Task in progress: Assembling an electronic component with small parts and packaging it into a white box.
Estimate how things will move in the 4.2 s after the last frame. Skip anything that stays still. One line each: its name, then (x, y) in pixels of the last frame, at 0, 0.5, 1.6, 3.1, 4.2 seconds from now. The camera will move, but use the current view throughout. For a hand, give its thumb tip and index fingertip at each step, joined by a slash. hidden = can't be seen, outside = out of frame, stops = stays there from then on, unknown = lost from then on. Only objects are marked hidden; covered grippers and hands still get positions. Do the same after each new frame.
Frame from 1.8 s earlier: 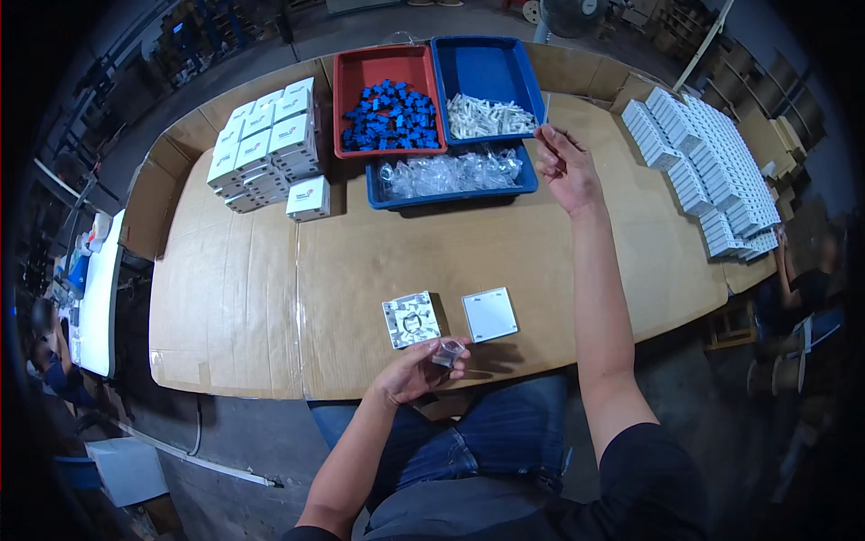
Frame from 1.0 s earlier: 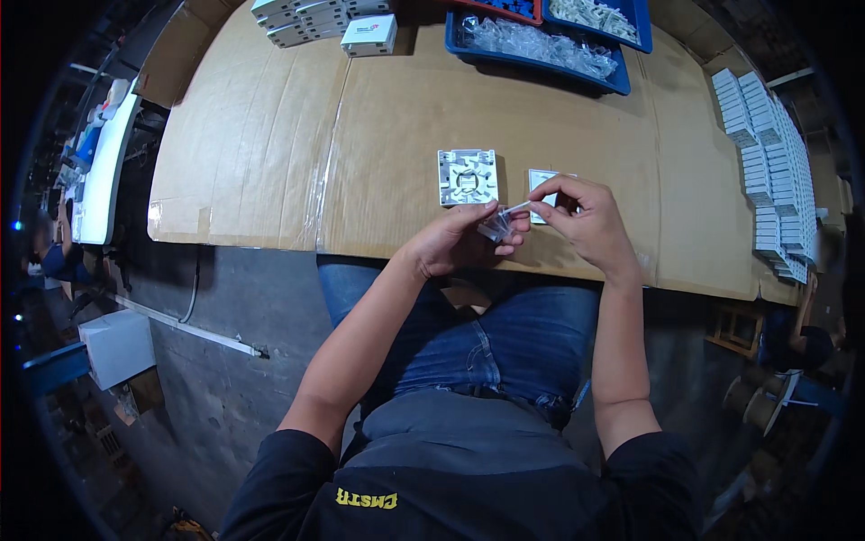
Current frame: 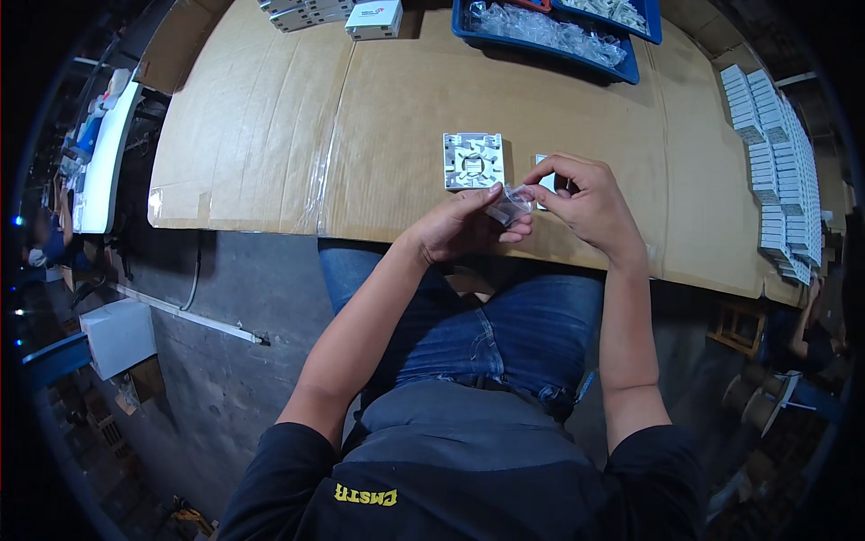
left hand: (498, 189)/(525, 198) (497, 185)/(521, 200) (503, 186)/(504, 180) (508, 191)/(503, 185) (492, 189)/(491, 188)
right hand: (532, 194)/(533, 185) (522, 195)/(521, 188) (531, 188)/(544, 164) (522, 186)/(517, 180) (521, 208)/(523, 190)

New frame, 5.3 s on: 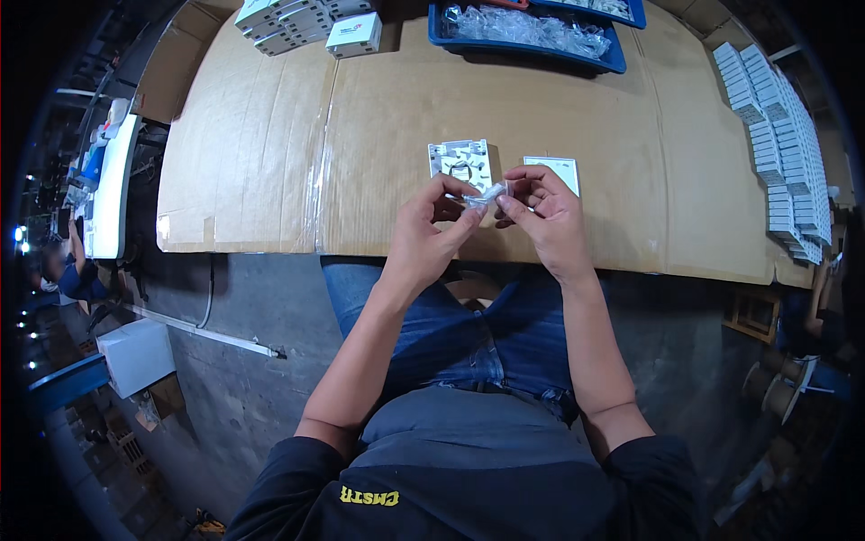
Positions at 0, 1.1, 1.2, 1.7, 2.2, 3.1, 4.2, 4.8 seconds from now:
small clear plastic parts bag: (485, 197) (477, 197) (473, 189) (462, 174) stops
left hand: (480, 214)/(472, 192) (466, 212)/(469, 193) (461, 202)/(460, 186) (446, 185)/(442, 172) (444, 211)/(447, 186) (448, 212)/(458, 180) (463, 215)/(428, 148) (461, 216)/(432, 157)
right hand: (504, 199)/(505, 177) (499, 199)/(494, 184) (497, 190)/(493, 175) (482, 170)/(483, 166) (493, 184)/(489, 179) (506, 178)/(491, 172) (548, 38)/(540, 33) outside

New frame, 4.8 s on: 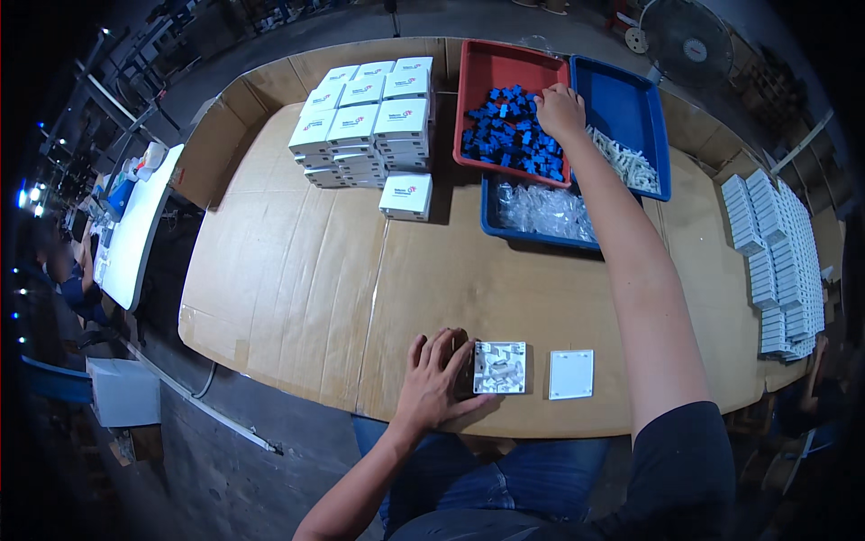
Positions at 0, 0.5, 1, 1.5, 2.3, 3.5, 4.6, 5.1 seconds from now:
white square box lid: (570, 375) (570, 375) (570, 375) (570, 375) (570, 375) (570, 375) (577, 370) (602, 355)
blue fiber adapter: hidden (557, 98) (621, 224) (636, 324) (583, 332) (480, 344) (484, 340) (484, 333)
right hand: (537, 99)/(543, 97) (543, 98)/(549, 94) (614, 242)/(633, 247) (653, 339)/(645, 309) (607, 351)/(589, 317) (487, 356)/(484, 342) (583, 393)/(584, 365) (606, 358)/(609, 343)

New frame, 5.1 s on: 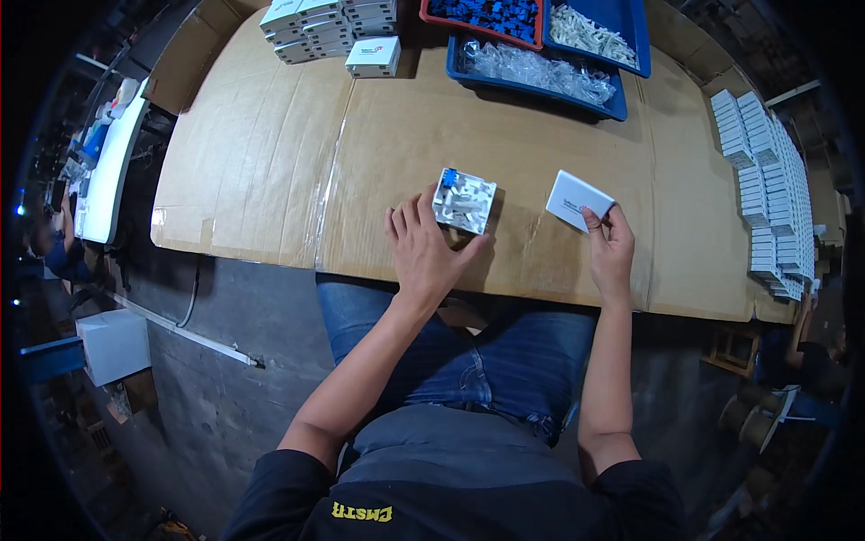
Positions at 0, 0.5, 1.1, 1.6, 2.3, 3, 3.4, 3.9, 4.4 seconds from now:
white plastic box base: (464, 202) (447, 220) (475, 236) (487, 251) (488, 260) (487, 265) (487, 267) (483, 272) (472, 281)
white square box lid: (578, 203) (590, 211) (573, 212) (512, 223) (485, 246) (485, 252) (485, 252) (484, 253) (477, 264)
small clear plastic parts bag: (464, 206) (443, 217) (473, 233) (485, 245) (485, 257) (483, 260) (484, 261) (482, 267) hidden
blue fiber adapter: (449, 177) (481, 220) (502, 255) (513, 267) (516, 270) (513, 279) (513, 280) (507, 286) hidden
left hand: (479, 238)/(430, 187) (395, 207)/(439, 176) (425, 205)/(488, 200) (443, 215)/(504, 219) (446, 225)/(500, 225) (453, 230)/(497, 235) (455, 231)/(499, 237) (456, 228)/(499, 237) (449, 228)/(489, 238)
right hand: (584, 213)/(586, 198) (604, 241)/(588, 191) (625, 197)/(557, 167) (529, 210)/(491, 183) (488, 237)/(471, 223) (478, 240)/(466, 237) (480, 240)/(469, 245) (487, 248)/(469, 238) (477, 280)/(470, 234)

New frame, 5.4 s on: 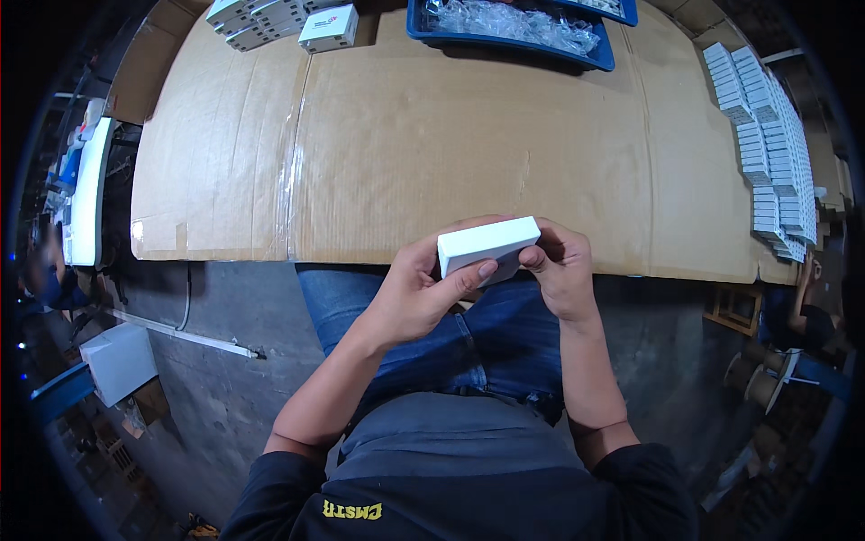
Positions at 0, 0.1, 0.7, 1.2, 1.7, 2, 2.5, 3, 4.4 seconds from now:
white plastic box base: (488, 243) (489, 244) (476, 227) (490, 253) (489, 258) (491, 259) (489, 257) (477, 245) (480, 257)
white square box lid: (491, 261) (492, 262) (477, 239) (490, 270) (490, 273) (492, 276) (490, 275) (480, 259) (479, 274)
left hand: (494, 269)/(501, 226) (494, 269)/(502, 224) (470, 245)/(452, 174) (476, 279)/(472, 233) (475, 286)/(473, 238) (468, 285)/(472, 244) (469, 285)/(474, 242) (463, 271)/(466, 233) (468, 283)/(467, 241)
right hand: (516, 252)/(506, 232) (513, 255)/(507, 234) (494, 250)/(521, 188) (495, 284)/(504, 238) (498, 281)/(505, 245) (500, 287)/(508, 245) (499, 280)/(505, 244) (482, 277)/(493, 221) (480, 291)/(491, 245)

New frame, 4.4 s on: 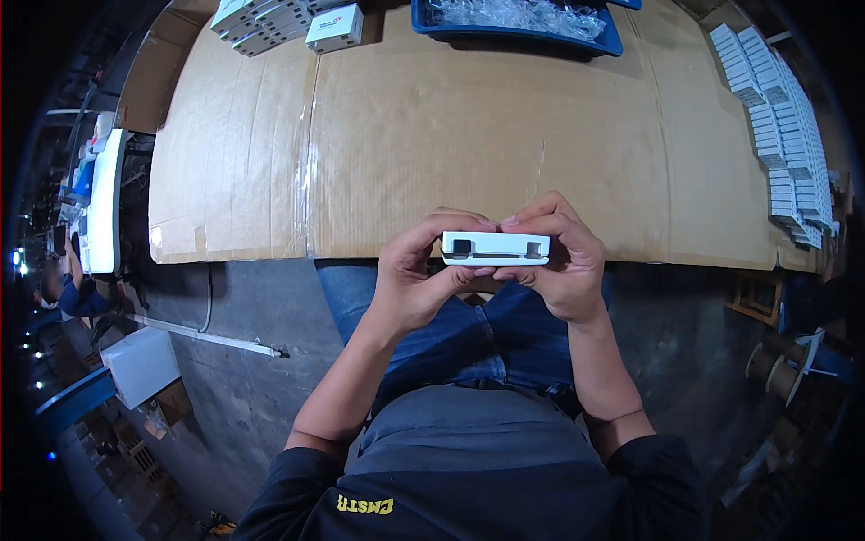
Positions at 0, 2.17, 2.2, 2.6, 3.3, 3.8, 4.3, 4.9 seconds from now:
white plastic box base: (496, 246) (485, 241) (483, 241) (479, 230) (485, 206) (489, 219) (506, 207) (554, 182)
white square box lid: (496, 262) (485, 255) (483, 255) (476, 248) (486, 216) (489, 223) (497, 205) (541, 174)
left hand: (485, 273)/(482, 230) (474, 267)/(476, 227) (473, 266)/(475, 227) (461, 250)/(458, 216) (475, 215)/(469, 196) (480, 215)/(483, 207) (466, 213)/(492, 219) (500, 228)/(479, 189)
right hand: (497, 280)/(507, 233) (491, 272)/(501, 230) (490, 271)/(500, 229) (492, 269)/(495, 226) (511, 223)/(520, 198) (502, 216)/(500, 194) (524, 207)/(525, 160) (516, 221)/(571, 149)

